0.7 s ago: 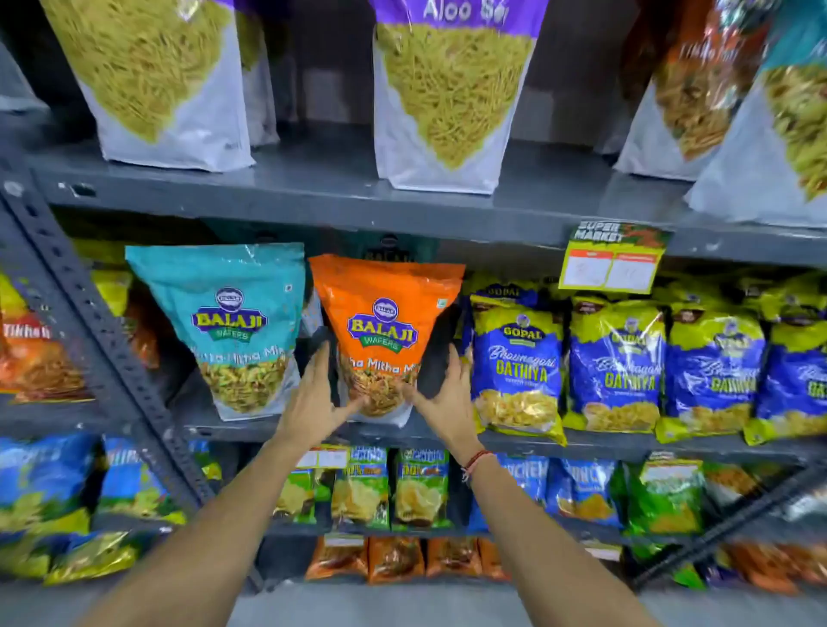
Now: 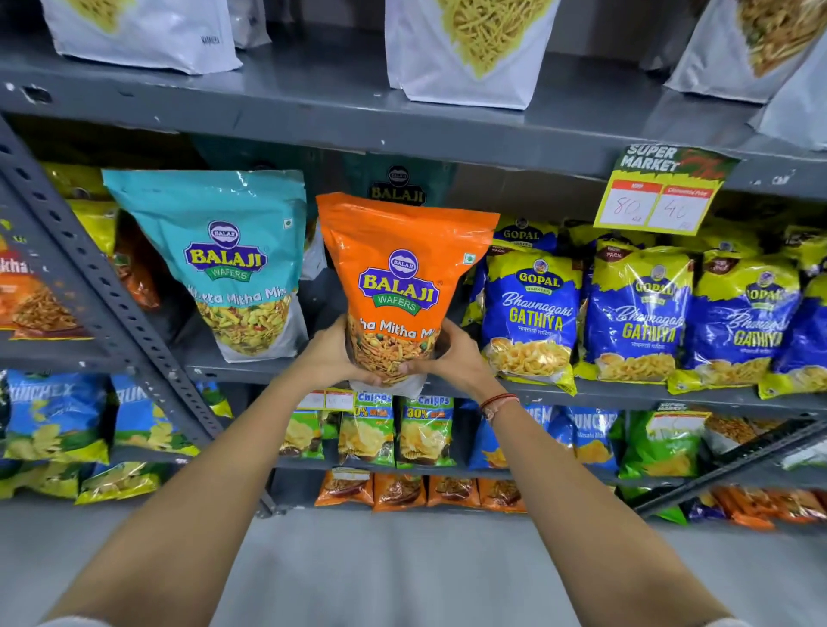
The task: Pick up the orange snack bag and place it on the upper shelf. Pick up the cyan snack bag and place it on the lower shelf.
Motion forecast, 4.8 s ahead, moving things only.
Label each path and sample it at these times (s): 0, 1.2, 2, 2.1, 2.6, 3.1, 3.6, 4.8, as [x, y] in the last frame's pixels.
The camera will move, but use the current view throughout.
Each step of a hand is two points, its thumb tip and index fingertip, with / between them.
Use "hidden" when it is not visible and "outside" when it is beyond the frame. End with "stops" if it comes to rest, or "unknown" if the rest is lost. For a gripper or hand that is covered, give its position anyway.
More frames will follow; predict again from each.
orange Balaji snack bag: [398, 292] outside outside stops
cyan Balaji snack bag: [801, 97] [801, 97] [801, 97] [801, 97] outside outside outside [398, 284]
left hand: [389, 384]/[365, 319] [782, 30]/outside outside outside outside outside [782, 398]/[795, 280] [378, 365]/[351, 308]
right hand: [401, 368]/[419, 327] outside outside outside outside outside outside [385, 338]/[423, 315]

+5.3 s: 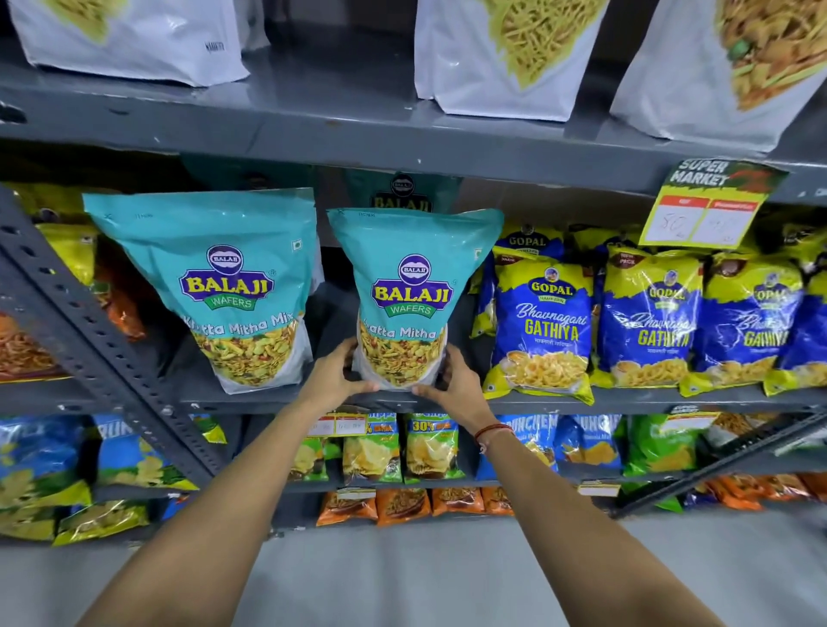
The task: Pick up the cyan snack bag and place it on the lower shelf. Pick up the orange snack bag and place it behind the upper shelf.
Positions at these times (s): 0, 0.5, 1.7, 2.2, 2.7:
orange Balaji snack bag: [730, 54] [730, 54] outside outside outside
left hand: [380, 386]/[360, 341] [368, 368]/[348, 342] [743, 102]/[676, 11] outside outside/[825, 52]
right hand: [409, 390]/[437, 350] [422, 365]/[450, 333] [810, 27]/outside outside outside

